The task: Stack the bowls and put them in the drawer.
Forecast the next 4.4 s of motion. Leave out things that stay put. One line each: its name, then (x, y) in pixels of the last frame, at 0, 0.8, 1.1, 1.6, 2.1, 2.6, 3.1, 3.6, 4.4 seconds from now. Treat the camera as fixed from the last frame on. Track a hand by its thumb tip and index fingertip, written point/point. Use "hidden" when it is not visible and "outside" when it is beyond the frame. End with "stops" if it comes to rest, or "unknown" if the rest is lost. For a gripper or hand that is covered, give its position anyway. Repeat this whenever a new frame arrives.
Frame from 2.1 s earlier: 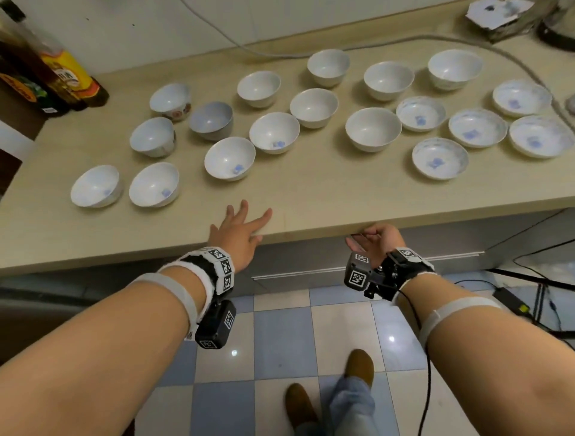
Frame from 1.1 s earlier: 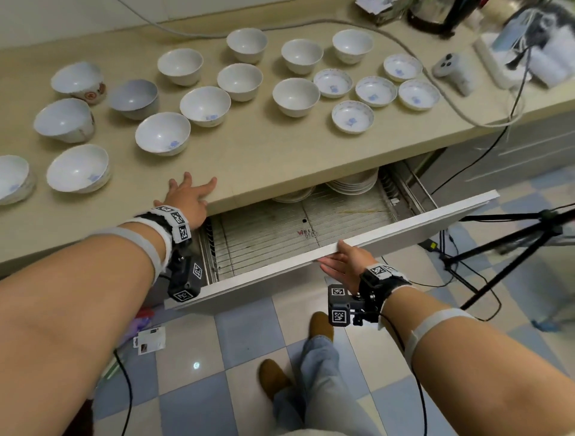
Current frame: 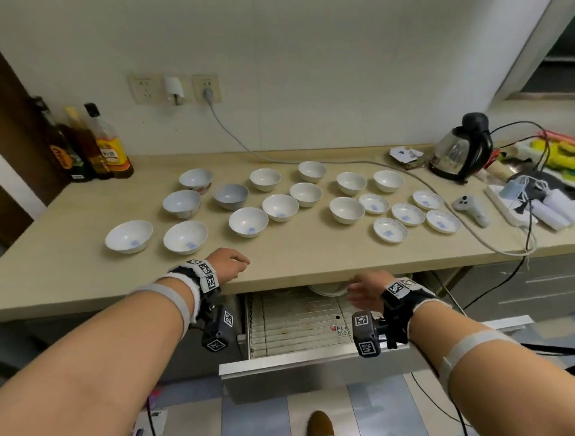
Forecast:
white bowl with blue motif: (129, 236) (129, 236) (129, 236) (129, 236) (129, 236) (147, 244) (202, 244) (199, 243) hidden
white bowl with blue motif: (185, 236) (190, 236) (180, 215) (122, 227) (128, 232) (142, 231) (200, 231) (201, 242) hidden
white bowl with blue motif: (248, 222) (248, 222) (248, 222) (248, 222) (248, 222) (248, 235) (227, 238) (204, 242) hidden
white bowl with blue motif: (280, 208) (281, 205) (273, 189) (251, 210) (247, 213) (248, 217) (222, 203) (199, 222) (202, 230)
left hand: (245, 266)/(250, 265) (179, 253)/(173, 246) (166, 232)/(166, 223) (107, 241)/(105, 239) (120, 248)/(111, 241) (125, 244)/(128, 232) (184, 231)/(189, 223) (186, 225)/(188, 232) (188, 241)/(189, 233)
right hand: (353, 282)/(349, 287) (282, 210)/(291, 217) (285, 199)/(284, 198) (262, 223)/(265, 218) (262, 222)/(264, 215) (261, 223)/(266, 220) (240, 204)/(234, 201) (217, 218)/(212, 217) (216, 232)/(217, 231)

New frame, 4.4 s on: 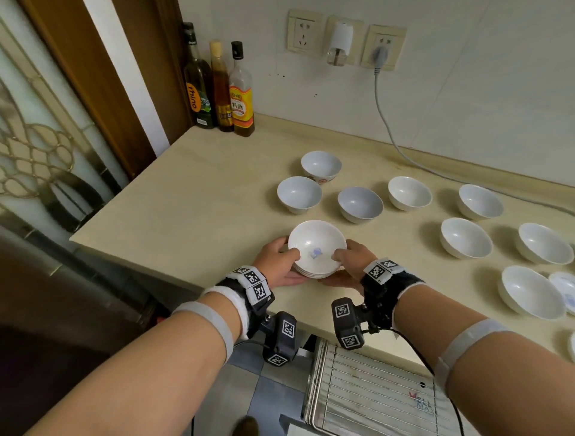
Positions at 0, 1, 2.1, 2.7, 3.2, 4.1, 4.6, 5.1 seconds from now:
drawer with wire dish rack: (386, 396) outside outside (405, 412) stops
white bowl with blue motif: (316, 247) (364, 397) (335, 404) (342, 391) stops
pale patterned bowl: (299, 194) (299, 194) (299, 194) (299, 194) (299, 194) (300, 194) (324, 150) (321, 160)
grey-blue bowl: (360, 204) (360, 204) (360, 204) (360, 204) (360, 204) (358, 204) (416, 176) (413, 185)
plain white bowl: (410, 193) (410, 193) (410, 193) (410, 193) (410, 193) (410, 193) (410, 193) (399, 202)
left hand: (297, 258)/(298, 242) (323, 426)/(304, 430) outside (322, 373)/(322, 392) (315, 265)/(319, 268) (284, 201)/(283, 194) (307, 156)/(308, 147) (310, 162)/(309, 159)
right hand: (333, 258)/(331, 251) (403, 425)/(376, 395) (356, 408)/(348, 398) (389, 373)/(372, 371) (425, 289)/(414, 286) (371, 217)/(372, 214) (418, 192)/(424, 192) (418, 199)/(428, 198)

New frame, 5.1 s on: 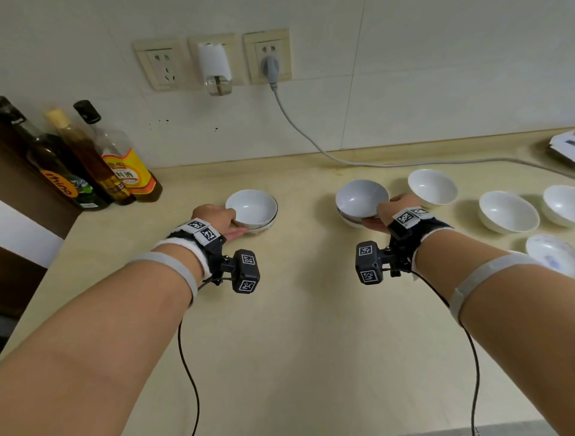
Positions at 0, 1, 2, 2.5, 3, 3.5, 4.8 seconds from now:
drawer with wire dish rack: (440, 422) (440, 422) (440, 422) (440, 422) (440, 422) (440, 422) outside
pale patterned bowl: (251, 208) (290, 232) (297, 262) (302, 272) (400, 382) outside hidden
bowl with red pattern: (257, 227) (296, 255) (299, 266) (303, 276) (394, 382) outside hidden
grey-blue bowl: (362, 199) (336, 193) (292, 233) (297, 242) (384, 335) outside outside
plain white bowl: (354, 221) (334, 221) (299, 255) (303, 266) (370, 352) outside hidden
left hand: (239, 219)/(235, 215) (270, 246)/(269, 225) (281, 249)/(278, 234) (286, 262)/(282, 238) (374, 367)/(345, 320) outside outside
right hand: (374, 218)/(382, 209) (360, 210)/(352, 203) (317, 235)/(317, 224) (317, 247)/(320, 243) (400, 339)/(374, 322) outside outside

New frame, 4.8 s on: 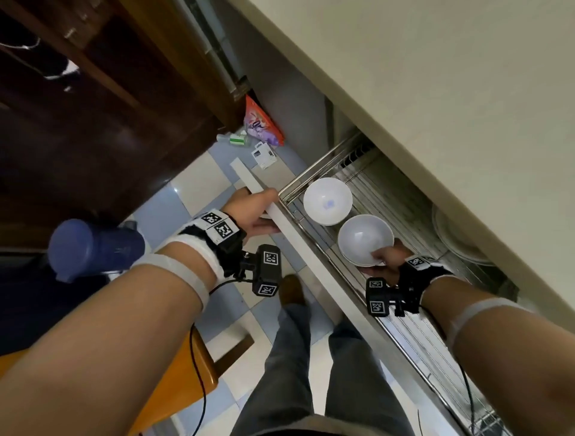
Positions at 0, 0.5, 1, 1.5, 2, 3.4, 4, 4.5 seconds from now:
drawer with wire dish rack: (395, 306) (393, 306) (404, 283) stops
left hand: (278, 199)/(278, 199) (280, 199)/(276, 197) (278, 137)/(240, 121) outside/(569, 110) outside outside outside outside
right hand: (373, 261)/(379, 241) (375, 250)/(381, 246) (422, 228)/(411, 224) outside outside outside outside outside

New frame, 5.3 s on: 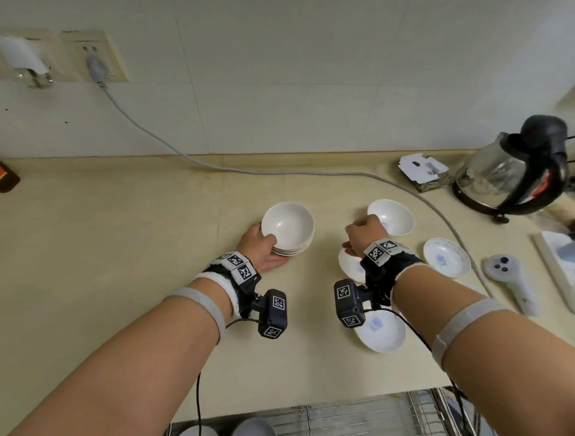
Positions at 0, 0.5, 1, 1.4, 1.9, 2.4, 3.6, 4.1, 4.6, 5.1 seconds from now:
drawer with wire dish rack: (314, 421) (314, 421) (314, 421) (314, 421) (314, 421) (314, 421) outside outside outside (323, 432)
plain white bowl: (289, 251) (311, 248) (314, 247) (313, 249) hidden hidden hidden hidden hidden hidden
plain white bowl: (289, 254) (320, 251) (326, 251) (322, 252) hidden hidden hidden hidden hidden hidden
plain white bowl: (287, 225) (303, 223) (302, 236) (310, 244) hidden hidden hidden hidden hidden hidden
plain white bowl: (289, 247) (308, 245) (311, 244) (311, 246) hidden hidden hidden hidden hidden hidden
white bowl with blue motif: (392, 217) (386, 214) (315, 206) (304, 220) (293, 231) (217, 347) outside outside outside outside
left hand: (275, 244)/(271, 225) (293, 243)/(285, 228) (283, 220)/(282, 232) (293, 227)/(287, 227) (285, 251)/(277, 233) (194, 366)/(185, 356) outside outside outside outside
right hand: (347, 228)/(351, 226) (387, 231)/(401, 226) (344, 209)/(332, 198) (327, 221)/(325, 212) (310, 239)/(305, 229) (254, 356)/(229, 337) outside outside/(313, 432) outside outside

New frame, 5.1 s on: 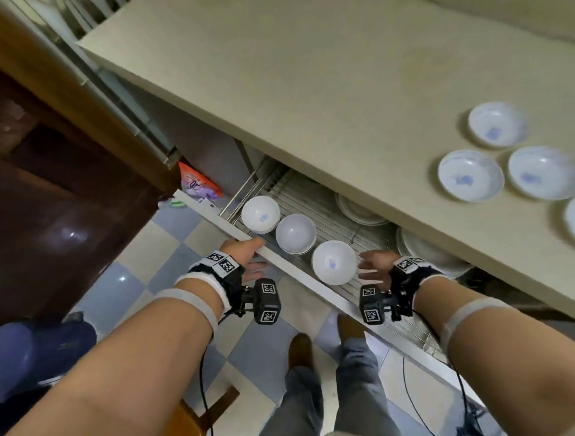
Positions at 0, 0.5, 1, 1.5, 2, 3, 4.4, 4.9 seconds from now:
shallow blue-patterned dish: (470, 175) (470, 175) (470, 175) (504, 138) (500, 121) (552, 131) (472, 168) (379, 263)
shallow blue-patterned dish: (497, 124) (497, 124) (497, 124) (497, 124) (497, 124) (522, 158) hidden hidden
shallow blue-patterned dish: (570, 218) (570, 218) (570, 218) outside outside (532, 175) hidden hidden
left hand: (269, 241)/(264, 248) (365, 177)/(362, 180) (460, 183)/(445, 176) (474, 146)/(480, 136) (483, 129)/(474, 117) (526, 131)/(529, 118) (443, 141)/(445, 147) (305, 253)/(272, 260)
right hand: (360, 259)/(356, 260) (444, 218)/(432, 211) outside outside outside outside (503, 191)/(503, 175) (407, 280)/(387, 264)

